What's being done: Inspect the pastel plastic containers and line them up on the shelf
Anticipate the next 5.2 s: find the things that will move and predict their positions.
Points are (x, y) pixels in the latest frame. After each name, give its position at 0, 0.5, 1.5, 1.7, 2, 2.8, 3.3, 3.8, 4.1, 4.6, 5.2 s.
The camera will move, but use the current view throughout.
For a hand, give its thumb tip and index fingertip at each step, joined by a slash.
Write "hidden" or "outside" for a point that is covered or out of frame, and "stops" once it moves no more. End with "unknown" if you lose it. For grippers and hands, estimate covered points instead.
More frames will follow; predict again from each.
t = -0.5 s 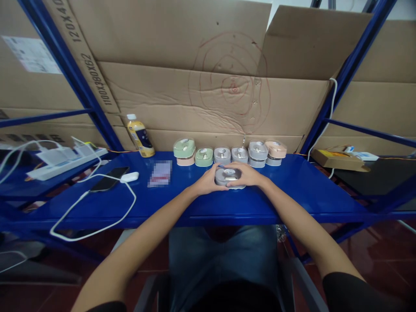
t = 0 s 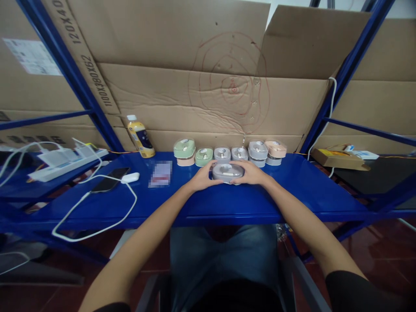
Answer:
gray soap box with clear lid: (228, 172) (237, 145) stops
green soap box with clear lid: (184, 147) (186, 146) (228, 173) (227, 178) (227, 178) (228, 174) (230, 178) (228, 174) (214, 145) (222, 147) (222, 147)
left hand: (223, 181)/(219, 162) (200, 152)/(185, 141) (226, 184)/(226, 161) (227, 192)/(227, 164) (225, 189)/(227, 170) (225, 182)/(227, 171) (230, 194)/(226, 162) (226, 184)/(222, 162) (218, 152)/(202, 144) (222, 142)/(213, 143) (194, 157)/(190, 152)
right hand: (232, 183)/(229, 162) (228, 148)/(239, 138) (228, 189)/(224, 157) (225, 193)/(221, 164) (236, 169)/(237, 154) (239, 170)/(239, 154) (229, 191)/(222, 169) (235, 172)/(230, 160) (257, 146)/(249, 151) (254, 148)/(246, 153) (251, 151)/(245, 157)

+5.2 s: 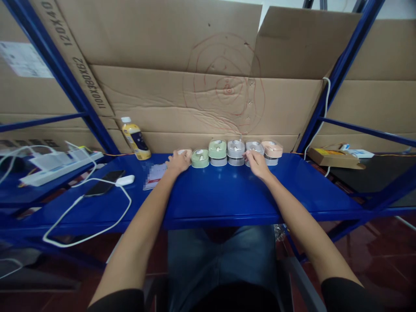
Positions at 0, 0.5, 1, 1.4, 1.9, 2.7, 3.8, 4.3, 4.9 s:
gray soap box with clear lid: (236, 147) (236, 147) (236, 147) (236, 147) (236, 147) (236, 147) (236, 147) (236, 148) (220, 148)
green soap box with clear lid: (218, 148) (218, 148) (218, 148) (218, 148) (218, 148) (218, 148) (218, 148) (218, 148) (201, 148)
peach soap box with clear lid: (182, 157) (189, 174) (227, 178) (225, 179) (223, 172) (229, 178) (198, 149) (200, 149) (183, 149)
green soap box with clear lid: (200, 158) (200, 158) (200, 158) (200, 158) (200, 158) (200, 158) (200, 158) (202, 163) (185, 164)
gray soap box with clear lid: (218, 161) (218, 161) (218, 161) (218, 161) (218, 161) (218, 161) (218, 161) (219, 161) (202, 162)
gray soap box with clear lid: (237, 161) (237, 161) (237, 161) (237, 161) (237, 161) (237, 161) (237, 161) (236, 161) (220, 162)
gray soap box with clear lid: (254, 147) (254, 147) (254, 147) (254, 147) (254, 147) (254, 147) (254, 147) (254, 150) (238, 150)
gray soap box with clear lid: (249, 162) (249, 162) (249, 162) (249, 162) (249, 162) (249, 162) (249, 162) (253, 162) (238, 164)
peach soap box with clear lid: (272, 148) (272, 148) (272, 148) (272, 148) (272, 148) (272, 148) (272, 148) (270, 149) (256, 150)
gray soap box with clear lid: (271, 161) (271, 161) (271, 161) (271, 161) (271, 161) (271, 161) (271, 161) (269, 161) (254, 163)
left hand: (191, 158)/(186, 154) (195, 184)/(191, 172) (228, 193)/(226, 165) (222, 185)/(227, 179) (220, 177)/(221, 168) (228, 193)/(223, 164) (206, 148)/(191, 148) (196, 147)/(195, 149) (180, 147)/(176, 149)
right hand: (247, 151)/(241, 158) (236, 162)/(236, 162) (224, 191)/(221, 168) (242, 157)/(242, 153) (240, 162)/(240, 152) (225, 189)/(218, 171) (283, 141)/(285, 142) unknown

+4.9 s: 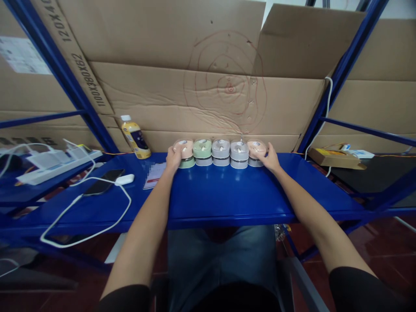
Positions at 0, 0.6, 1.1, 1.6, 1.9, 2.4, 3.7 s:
peach soap box with clear lid: (257, 149) (257, 148) (230, 169) (224, 177) (227, 180) (223, 165) (227, 177)
left hand: (180, 146)/(177, 147) (182, 147)/(171, 146) (224, 181)/(221, 156) (226, 191)/(224, 163) (226, 191)/(227, 167) (220, 172)/(223, 168) (230, 188)/(223, 161)
right hand: (254, 153)/(267, 142) (254, 154)/(264, 141) (244, 179)/(234, 159) (224, 193)/(221, 168) (238, 168)/(239, 154) (245, 159)/(247, 150) (226, 189)/(222, 166)

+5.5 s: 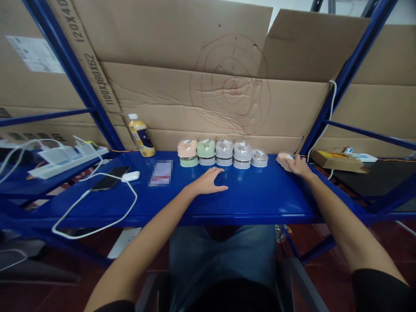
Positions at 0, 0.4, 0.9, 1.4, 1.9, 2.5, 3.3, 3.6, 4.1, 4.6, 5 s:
peach soap box with clear lid: (286, 161) (272, 157) stops
gray soap box with clear lid: (259, 158) (259, 158) (260, 163) (246, 179) (230, 180) (228, 173) (228, 174) (227, 175) (229, 174) (228, 176) (247, 181)
left hand: (227, 189)/(225, 172) (227, 188)/(226, 172) (228, 188)/(226, 173) (229, 192)/(226, 166) (230, 192)/(231, 181) (227, 182)/(225, 173) (231, 192)/(222, 157) (231, 192)/(223, 158) (231, 191)/(223, 156) (230, 190)/(226, 164) (227, 183)/(225, 168)
right hand: (287, 161)/(295, 158) (273, 153)/(283, 147) (255, 170)/(259, 162) (243, 186)/(242, 166) (240, 167)/(241, 154) (242, 170)/(243, 153) (230, 188)/(217, 165) (230, 187)/(217, 165) (230, 187)/(219, 165) (228, 189)/(220, 166) (250, 193)/(248, 169)

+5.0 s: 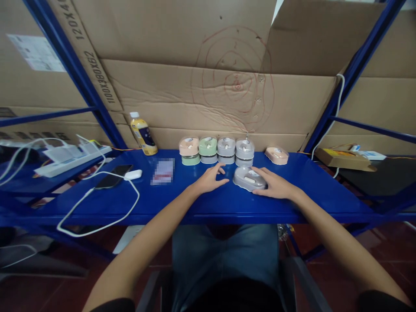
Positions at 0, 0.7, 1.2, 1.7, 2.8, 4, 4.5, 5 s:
gray soap box with clear lid: (245, 148) (245, 148) (245, 147) (231, 176) (224, 155) (241, 180) (308, 169) (292, 155)
gray soap box with clear lid: (250, 179) (261, 156) stops
left hand: (229, 181)/(228, 167) (230, 180)/(228, 172) (230, 180)/(228, 172) (227, 187)/(225, 160) (217, 163)/(219, 160) (232, 192)/(229, 164) (232, 183)/(229, 167) (232, 183)/(230, 171)
right hand: (253, 192)/(250, 167) (258, 154)/(264, 152) (240, 151)/(253, 143) (242, 189)/(231, 165) (249, 153)/(250, 145) (240, 192)/(236, 168) (305, 174)/(315, 165) (286, 160)/(297, 149)

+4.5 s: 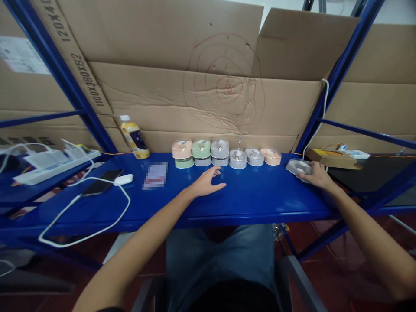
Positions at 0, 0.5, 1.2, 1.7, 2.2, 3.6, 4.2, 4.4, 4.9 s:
gray soap box with clear lid: (299, 169) (284, 156) (285, 157) (285, 157) (285, 157) (285, 157) (285, 157) (285, 157) (276, 161)
gray soap box with clear lid: (238, 159) (238, 159) (238, 163) (226, 177) (226, 174) (232, 181) (286, 146) (285, 148) (276, 149)
peach soap box with clear lid: (270, 156) (270, 156) (270, 156) (270, 156) (270, 156) (270, 156) (270, 156) (270, 156) (260, 156)
gray soap box with clear lid: (254, 157) (254, 157) (254, 157) (254, 157) (254, 157) (254, 157) (254, 157) (254, 157) (243, 157)
left hand: (226, 185)/(223, 169) (226, 185)/(224, 173) (226, 185)/(224, 174) (226, 193)/(222, 162) (223, 178)/(223, 176) (227, 195)/(223, 165) (225, 180)/(221, 165) stops
right hand: (297, 174)/(306, 165) (279, 161)/(289, 150) (238, 180)/(236, 163) (228, 187)/(223, 164) (243, 165)/(243, 153) (232, 196)/(222, 171) (281, 149)/(297, 143) (284, 146)/(299, 144) (279, 145)/(281, 149)

